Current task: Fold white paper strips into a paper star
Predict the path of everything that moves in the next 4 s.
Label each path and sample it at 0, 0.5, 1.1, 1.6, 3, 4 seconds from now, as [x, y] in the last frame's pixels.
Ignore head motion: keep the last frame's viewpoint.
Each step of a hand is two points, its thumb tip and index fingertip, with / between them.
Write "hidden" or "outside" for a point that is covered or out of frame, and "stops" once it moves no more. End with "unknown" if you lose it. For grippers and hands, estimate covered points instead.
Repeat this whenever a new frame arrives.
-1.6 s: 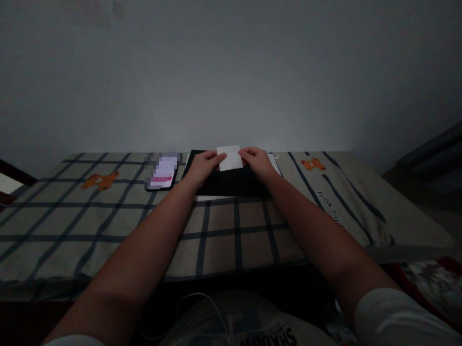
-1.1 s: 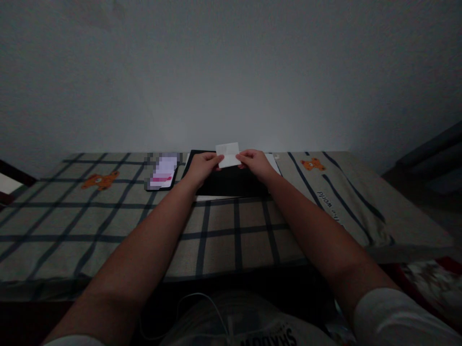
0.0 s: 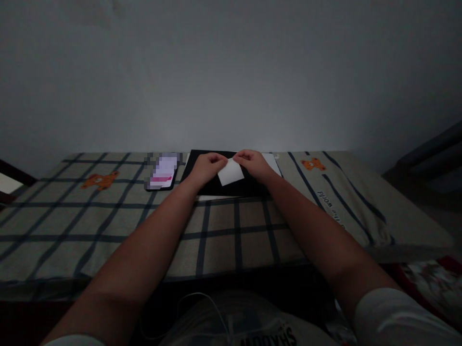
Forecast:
folded white paper: [230, 172] [230, 174] [229, 170] [231, 170] [223, 161] [221, 163]
left hand: [227, 161]/[227, 162] [228, 161]/[228, 163] [227, 160]/[228, 162] [228, 160]/[228, 161] [220, 161]/[223, 155] [218, 164]/[222, 156]
right hand: [234, 159]/[233, 160] [232, 160]/[232, 162] [235, 157]/[234, 161] [235, 155]/[236, 158] [234, 166]/[229, 164] [232, 170]/[229, 171]

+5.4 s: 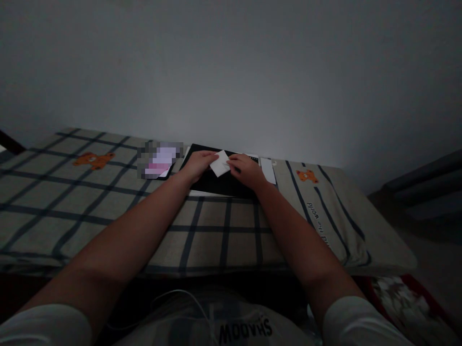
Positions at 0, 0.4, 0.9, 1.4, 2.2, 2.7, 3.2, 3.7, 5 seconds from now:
folded white paper: [220, 163] [224, 164] [226, 165] [226, 167] [226, 167] [227, 168] [227, 170] stops
left hand: [219, 156]/[220, 155] [222, 157]/[225, 154] [221, 163]/[228, 156] [228, 163]/[228, 158] [227, 160]/[227, 159] [227, 161]/[228, 160] [228, 163]/[227, 163] [228, 161]/[226, 161] [229, 164]/[227, 165]
right hand: [232, 168]/[226, 163] [235, 163]/[230, 162] [233, 161]/[231, 162] [235, 159]/[234, 160] [234, 159]/[234, 159] [235, 159]/[235, 160] [234, 160]/[234, 161] [234, 159]/[234, 160] [231, 165]/[230, 160]

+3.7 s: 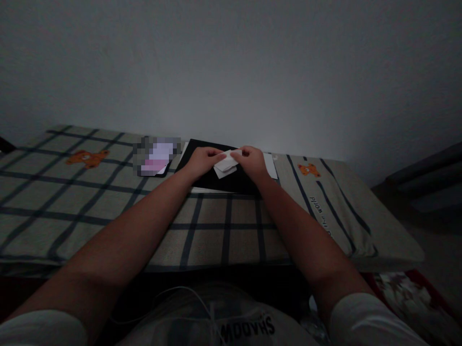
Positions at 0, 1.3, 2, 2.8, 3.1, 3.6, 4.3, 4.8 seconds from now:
folded white paper: [226, 164] [227, 168] [230, 169] [226, 156] [225, 153] [228, 151] [228, 149] [228, 147]
left hand: [227, 156]/[225, 156] [228, 159]/[226, 160] [228, 163]/[226, 163] [220, 152]/[218, 151] [218, 151]/[211, 140] [219, 152]/[222, 151] [223, 155]/[223, 146] [225, 156]/[222, 144]

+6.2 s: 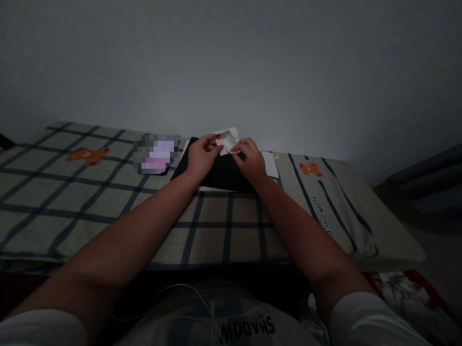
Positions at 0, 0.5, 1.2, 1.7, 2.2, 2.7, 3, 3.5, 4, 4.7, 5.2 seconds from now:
folded white paper: [227, 140] [229, 140] [229, 140] [227, 143] [227, 143] [227, 143] [227, 144] [227, 142] [228, 142] [235, 159] [237, 158]
left hand: [222, 148]/[219, 137] [225, 151]/[222, 137] [223, 149]/[219, 136] [221, 148]/[219, 139] [222, 149]/[219, 140] [222, 149]/[220, 137] [223, 151]/[221, 137] [223, 151]/[221, 136] [224, 154]/[223, 136] [228, 166]/[237, 151] [230, 166]/[239, 150]

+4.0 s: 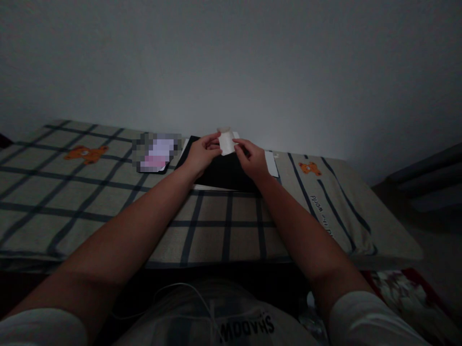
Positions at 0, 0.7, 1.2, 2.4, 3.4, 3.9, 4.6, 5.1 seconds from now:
folded white paper: [227, 141] [234, 158] [236, 157] [234, 164] [234, 169] [231, 161] [232, 159] [230, 150]
left hand: [224, 153]/[222, 135] [228, 165]/[237, 149] [229, 165]/[238, 149] [233, 156]/[230, 157] [234, 163]/[230, 163] [230, 154]/[228, 155] [230, 157]/[227, 158] [226, 149]/[224, 150]
right hand: [236, 148]/[232, 142] [239, 148]/[235, 147] [240, 147]/[237, 147] [234, 151]/[233, 152] [236, 148]/[235, 153] [235, 152]/[233, 154] [235, 154]/[234, 154] [238, 147]/[238, 148]

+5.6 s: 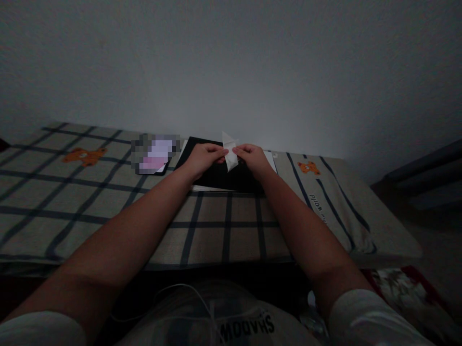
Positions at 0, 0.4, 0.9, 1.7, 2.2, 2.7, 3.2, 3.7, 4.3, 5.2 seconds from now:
folded white paper: [230, 152] [231, 157] [227, 153] [230, 149] [229, 146] [229, 144] [226, 140] [226, 139] [224, 136] [228, 152]
left hand: [230, 151]/[227, 153] [232, 156]/[229, 158] [226, 145]/[224, 147] [229, 151]/[227, 155] [227, 150]/[225, 155] [227, 149]/[224, 153] [225, 144]/[222, 148] [223, 143]/[221, 147] [219, 141]/[219, 146] [227, 149]/[225, 151]
right hand: [232, 149]/[233, 153] [233, 148]/[234, 151] [230, 153]/[229, 155] [232, 152]/[232, 155] [230, 154]/[231, 158] [229, 154]/[231, 161] [231, 151]/[231, 157] [231, 149]/[232, 157] [226, 160]/[230, 155] [230, 153]/[230, 152]

